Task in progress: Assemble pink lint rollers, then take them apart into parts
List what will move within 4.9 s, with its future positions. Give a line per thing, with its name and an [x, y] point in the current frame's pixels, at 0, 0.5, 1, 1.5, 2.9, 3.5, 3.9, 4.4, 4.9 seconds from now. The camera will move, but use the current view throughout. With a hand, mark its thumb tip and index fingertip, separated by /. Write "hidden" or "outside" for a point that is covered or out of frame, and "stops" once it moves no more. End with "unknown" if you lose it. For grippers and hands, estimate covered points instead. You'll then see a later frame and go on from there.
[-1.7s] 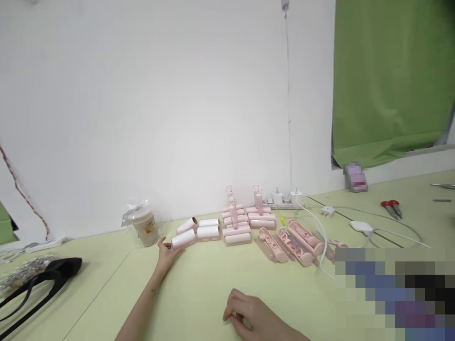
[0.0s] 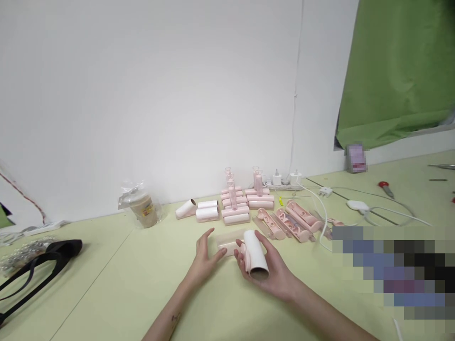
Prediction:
white lint roll: [255, 254] [256, 258] [244, 234] [235, 299] [216, 262] [209, 265] stops
round pink end cap: [242, 250] [241, 259] [240, 268] [236, 256] hidden hidden hidden hidden hidden
round pink end cap: [247, 261] [247, 264] [254, 283] hidden hidden [215, 281] [212, 282] [212, 291] [212, 290]
pink roller frame: [270, 224] [270, 224] [270, 224] [270, 224] [270, 224] [270, 224] [266, 223] [270, 225] [261, 223]
left hand: [224, 248]/[217, 232] [257, 229]/[256, 237] [241, 215]/[230, 201] [243, 263]/[237, 251] [219, 247]/[227, 250] [208, 241]/[218, 250] [206, 245]/[213, 251] [210, 244]/[216, 255] [211, 245]/[218, 255]
right hand: [254, 232]/[239, 239] [253, 233]/[240, 246] [242, 251]/[237, 258] [237, 250]/[233, 249] [233, 298]/[214, 289] [240, 272]/[222, 268] [261, 215]/[261, 220] [278, 209]/[277, 213] [263, 224]/[270, 223]

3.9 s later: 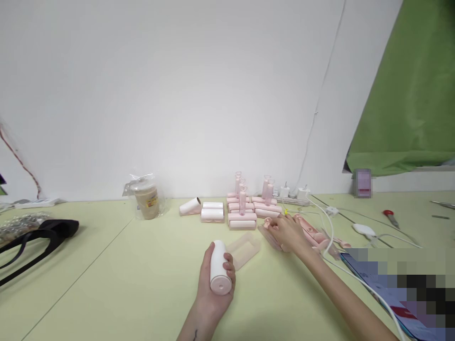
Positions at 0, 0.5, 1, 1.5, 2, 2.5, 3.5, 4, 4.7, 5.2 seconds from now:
white lint roll: [220, 267] [224, 268] [224, 269] [226, 271] [224, 268] [233, 275] [249, 305] [260, 328] [243, 262] [252, 277]
translucent roller cover: [243, 251] [243, 251] [243, 251] [243, 251] [243, 251] [243, 251] [243, 251] [243, 251] [248, 274] [251, 289]
round pink end cap: [220, 284] [222, 293] [222, 293] [224, 295] [227, 293] [245, 298] hidden hidden hidden hidden
pink roller frame: [274, 232] [278, 235] [268, 232] [270, 231] [277, 217] [246, 260] [265, 312] [279, 327] [254, 254] [252, 263]
left hand: [216, 245]/[224, 252] [221, 245]/[228, 256] [222, 246]/[230, 257] [223, 248]/[233, 259] [218, 242]/[224, 248] [223, 248]/[229, 250] outside/[253, 282] outside/[251, 317] [245, 260]/[233, 234] [235, 297]/[234, 264]
right hand: [270, 223]/[269, 229] [289, 220]/[286, 224] [270, 233]/[276, 233] [273, 231]/[281, 232] [274, 222]/[274, 221] [249, 262]/[239, 251] [271, 316]/[267, 307] outside [259, 261]/[251, 245] [259, 261]/[256, 257]

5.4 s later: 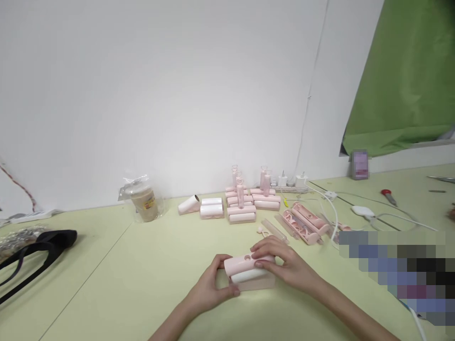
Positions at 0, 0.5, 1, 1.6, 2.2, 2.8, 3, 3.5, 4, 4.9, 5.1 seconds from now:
white lint roll: [251, 275] [252, 275] [252, 281] [254, 282] [253, 283] [247, 278] [240, 262] [245, 269] stops
translucent roller cover: [253, 283] [253, 283] [252, 286] [253, 286] [252, 287] [247, 285] [241, 267] [246, 275] stops
pink roller frame: [249, 263] [251, 262] [250, 268] [252, 270] [251, 271] [246, 266] [238, 251] [245, 257] stops
translucent pink handle: [274, 230] [274, 230] [268, 226] [252, 248] [250, 249] [244, 249] [237, 234] [241, 238] [242, 243] [241, 242] [239, 241]
pink heart-shaped hanging loop: [264, 232] [264, 232] [264, 232] hidden hidden [264, 232] [264, 229] [263, 220] [240, 218] [238, 219] [236, 220]
left hand: [238, 293]/[233, 263] [237, 291]/[234, 262] [236, 290]/[227, 249] [237, 291]/[234, 260] [236, 292]/[233, 261] [230, 285]/[230, 258] [228, 270]/[225, 248] [240, 263]/[226, 225] [246, 243]/[249, 245] [236, 216]/[243, 233] [235, 216]/[242, 230]
right hand: [258, 263]/[254, 260] [259, 266]/[255, 263] [270, 225]/[275, 230] [253, 251]/[251, 246] [248, 248]/[259, 245] [264, 226]/[262, 230] [263, 231]/[264, 226] [257, 225]/[254, 219] [239, 226]/[235, 215] [234, 226]/[228, 227] [234, 229]/[224, 228]

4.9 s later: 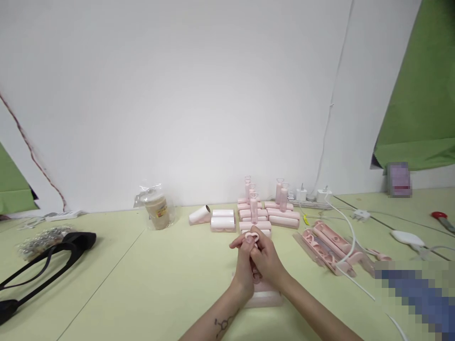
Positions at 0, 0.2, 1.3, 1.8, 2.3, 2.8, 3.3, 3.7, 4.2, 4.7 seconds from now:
white lint roll: [263, 296] [261, 297] [285, 222] stops
translucent roller cover: [263, 303] [261, 303] [284, 226] stops
pink roller frame: [263, 286] [262, 285] [287, 215] stops
translucent pink handle: [255, 265] [253, 265] [290, 201] [283, 204] stops
pink heart-shaped hanging loop: [252, 238] [249, 239] [294, 190] [281, 192] [284, 187] stops
white lint roll: [199, 213] [199, 213] [199, 213] [199, 213] [199, 213] [230, 264] outside outside outside [257, 318]
translucent roller cover: [200, 219] [200, 219] [200, 219] [200, 219] [201, 219] [220, 269] [257, 264] [245, 254] [231, 264] [230, 261]
round pink end cap: hidden hidden hidden hidden hidden hidden [295, 322] [295, 322] [304, 318] [280, 296]
right hand: [247, 246]/[241, 246] [247, 249]/[236, 246] [284, 189]/[285, 193] [275, 194]/[274, 194] [296, 204]/[303, 192] [267, 264]/[253, 258] [272, 257]/[262, 262] [269, 263]/[263, 259] [294, 316]/[277, 285] [272, 281]/[272, 268]

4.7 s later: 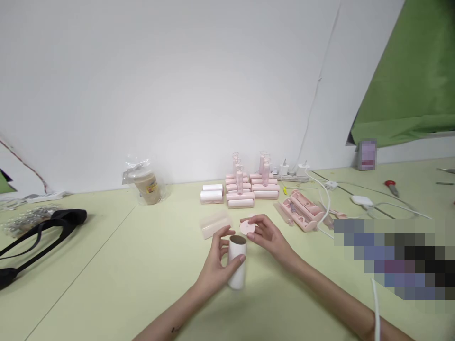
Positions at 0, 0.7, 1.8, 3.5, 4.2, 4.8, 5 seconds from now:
white lint roll: [237, 261] [238, 259] [239, 257] [234, 242] [232, 250] stops
round pink end cap: [247, 227] [233, 241] [231, 242] hidden hidden hidden hidden
round pink end cap: [254, 218] [254, 218] [254, 218] hidden [233, 268] [231, 265] [232, 264]
pink roller frame: [299, 215] [299, 215] [299, 215] [299, 215] [299, 215] [299, 215] [294, 204]
translucent pink handle: hidden hidden hidden hidden [280, 211] [263, 229] [259, 228]
left hand: [241, 257]/[231, 230] [242, 261]/[239, 235] [243, 264]/[237, 238] [233, 233]/[236, 231] [231, 225]/[237, 235] stops
right hand: [249, 234]/[251, 225] [243, 250]/[240, 245] [242, 251]/[235, 240] [240, 253]/[231, 245] [286, 209]/[282, 207] [271, 219]/[270, 214] [293, 211]/[294, 207]

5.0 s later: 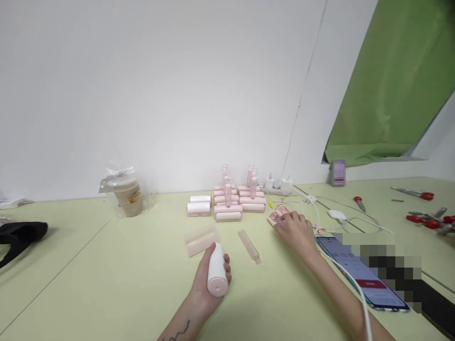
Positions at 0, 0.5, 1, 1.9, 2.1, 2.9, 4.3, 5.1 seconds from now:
white lint roll: [217, 269] [215, 270] [215, 269] hidden hidden [229, 279] [235, 267] [224, 289]
translucent roller cover: [201, 241] [201, 241] [201, 241] [201, 241] [201, 241] [201, 241] [201, 241] [219, 296]
pink roller frame: [279, 219] [265, 227] [268, 221] [228, 264] [229, 264] [243, 286] [244, 252] [223, 276]
right hand: [278, 226]/[278, 221] [278, 224]/[271, 221] [268, 222]/[272, 232] [232, 259]/[221, 263] [233, 259]/[224, 257] [243, 282]/[238, 278] [240, 248]/[234, 245] [224, 278]/[224, 268]

